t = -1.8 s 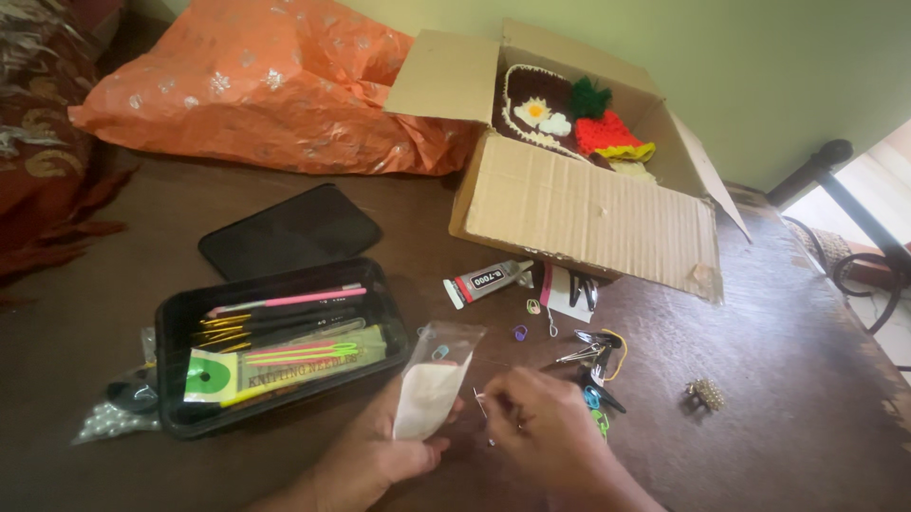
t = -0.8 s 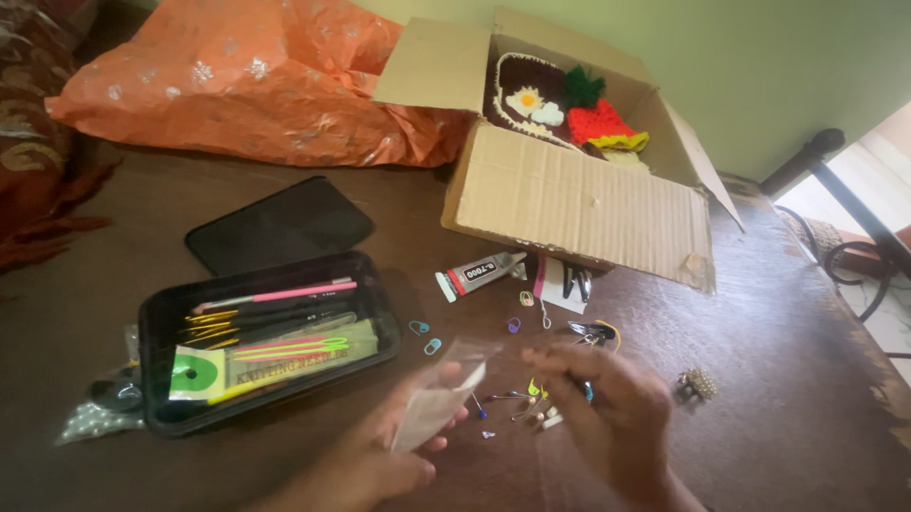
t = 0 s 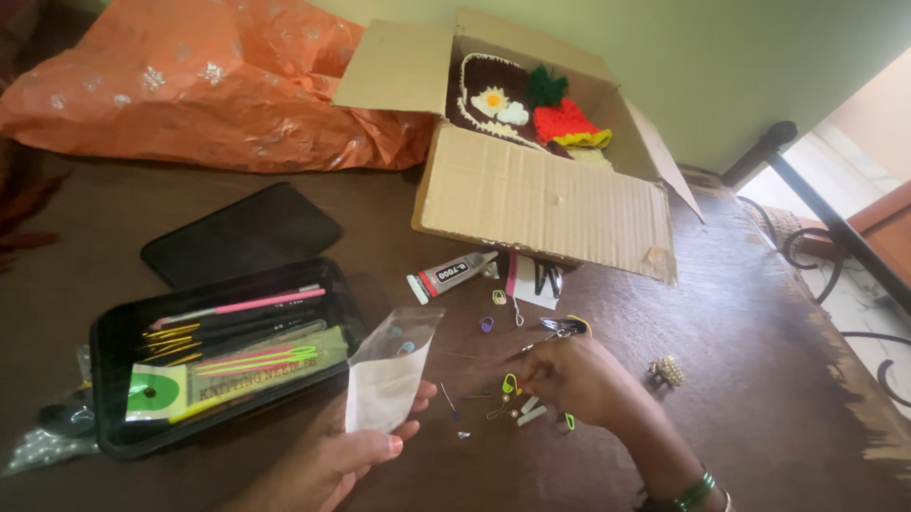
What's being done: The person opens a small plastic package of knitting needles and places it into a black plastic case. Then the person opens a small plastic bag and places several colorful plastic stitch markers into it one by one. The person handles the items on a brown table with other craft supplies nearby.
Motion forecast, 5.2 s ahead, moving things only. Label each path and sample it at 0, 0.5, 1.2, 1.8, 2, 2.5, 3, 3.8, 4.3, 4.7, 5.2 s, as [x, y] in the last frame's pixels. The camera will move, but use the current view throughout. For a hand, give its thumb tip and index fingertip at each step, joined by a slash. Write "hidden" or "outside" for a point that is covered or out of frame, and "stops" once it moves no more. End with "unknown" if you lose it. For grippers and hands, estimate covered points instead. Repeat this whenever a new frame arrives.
red stitch marker: hidden hidden [445, 406] [433, 429] [427, 409] [431, 409] [425, 421] [424, 435] [425, 441] [428, 432] [432, 422]
left hand: [387, 448]/[412, 374] [393, 446]/[422, 382] [406, 420]/[418, 392] [419, 432]/[428, 403] [412, 418]/[413, 391] [414, 420]/[416, 386] [411, 426]/[413, 390] [413, 437]/[415, 400] [417, 433]/[424, 399] [417, 430]/[423, 400] [416, 433]/[426, 391]
right hand: [533, 386]/[530, 381] [535, 397]/[535, 387] [462, 411]/[454, 400] [439, 424]/[434, 419] [435, 439]/[426, 406] [433, 430]/[426, 408] [429, 441]/[419, 419] [427, 448]/[418, 428] [428, 445]/[425, 427] [437, 445]/[433, 428] [435, 436]/[434, 422]

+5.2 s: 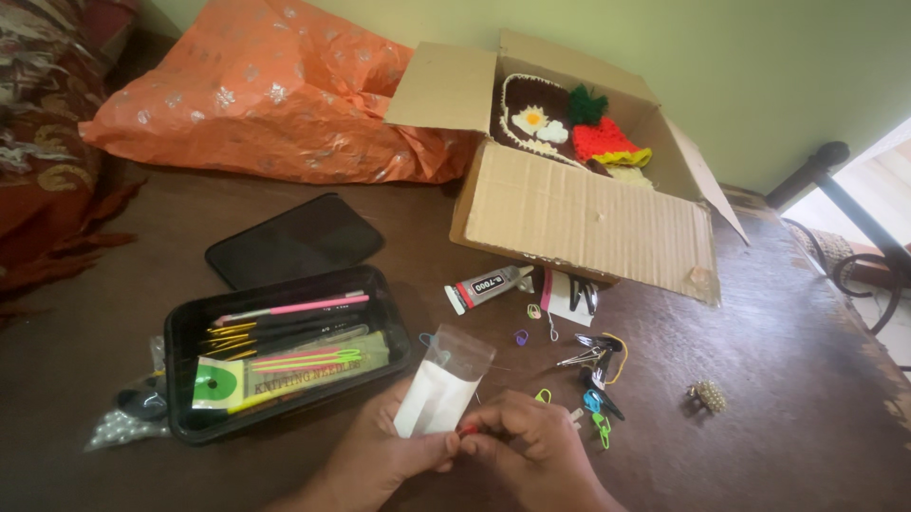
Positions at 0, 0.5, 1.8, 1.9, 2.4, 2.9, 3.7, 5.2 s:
small clear plastic bag with white insert: [443, 385] [451, 394] [474, 447] [470, 446] [456, 409] [448, 403] [435, 376] [447, 388]
yellow-green stitch marker: [544, 397] [544, 397] [544, 397] [544, 397] [544, 397] [541, 401] [498, 419] [464, 438]
left hand: [453, 439]/[462, 399] [456, 450]/[465, 403] [455, 459]/[474, 410] [459, 511]/[478, 410] [441, 491]/[464, 390] [438, 474]/[458, 386] [448, 433]/[457, 395] [457, 447]/[469, 426]
right hand: [470, 443]/[470, 430] [475, 449]/[470, 437] [519, 436]/[515, 413] [525, 430]/[519, 414] [567, 392]/[565, 386] [553, 401]/[543, 390] [503, 433]/[495, 413] [479, 438]/[475, 429]

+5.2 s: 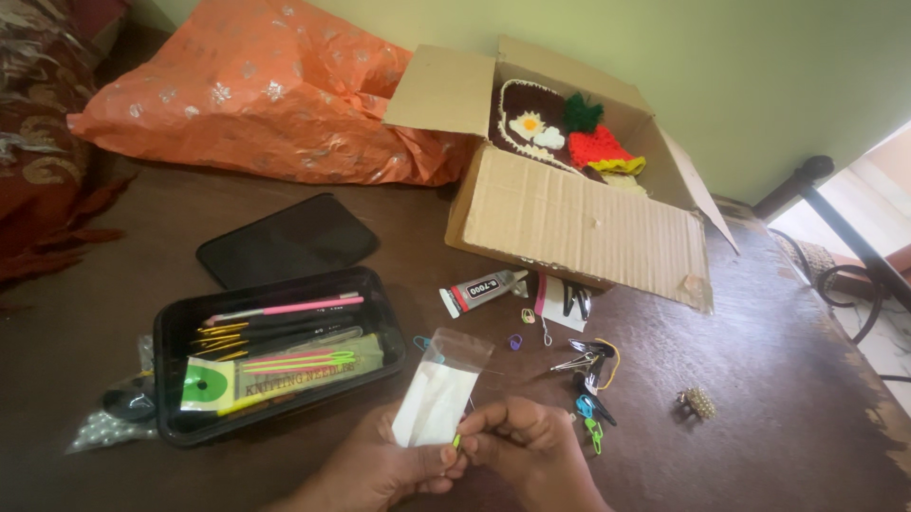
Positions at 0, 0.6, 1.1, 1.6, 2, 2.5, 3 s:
small clear plastic bag with white insert: [440, 391] [432, 392] [436, 388] [459, 444] [466, 455] [461, 440] [467, 434]
yellow-green stitch marker: [457, 442] [453, 440] [487, 419] [499, 418] [495, 427] hidden hidden
left hand: [450, 451]/[461, 430] [452, 447]/[458, 428] [449, 457]/[459, 401] [467, 412]/[473, 416] [461, 421]/[484, 412] [462, 400]/[472, 409] outside/[472, 400]
right hand: [471, 442]/[467, 433] [462, 446]/[460, 436] [499, 423]/[494, 407] [519, 421]/[519, 409] [514, 428]/[512, 416] [580, 393]/[573, 377] [583, 400]/[572, 392]

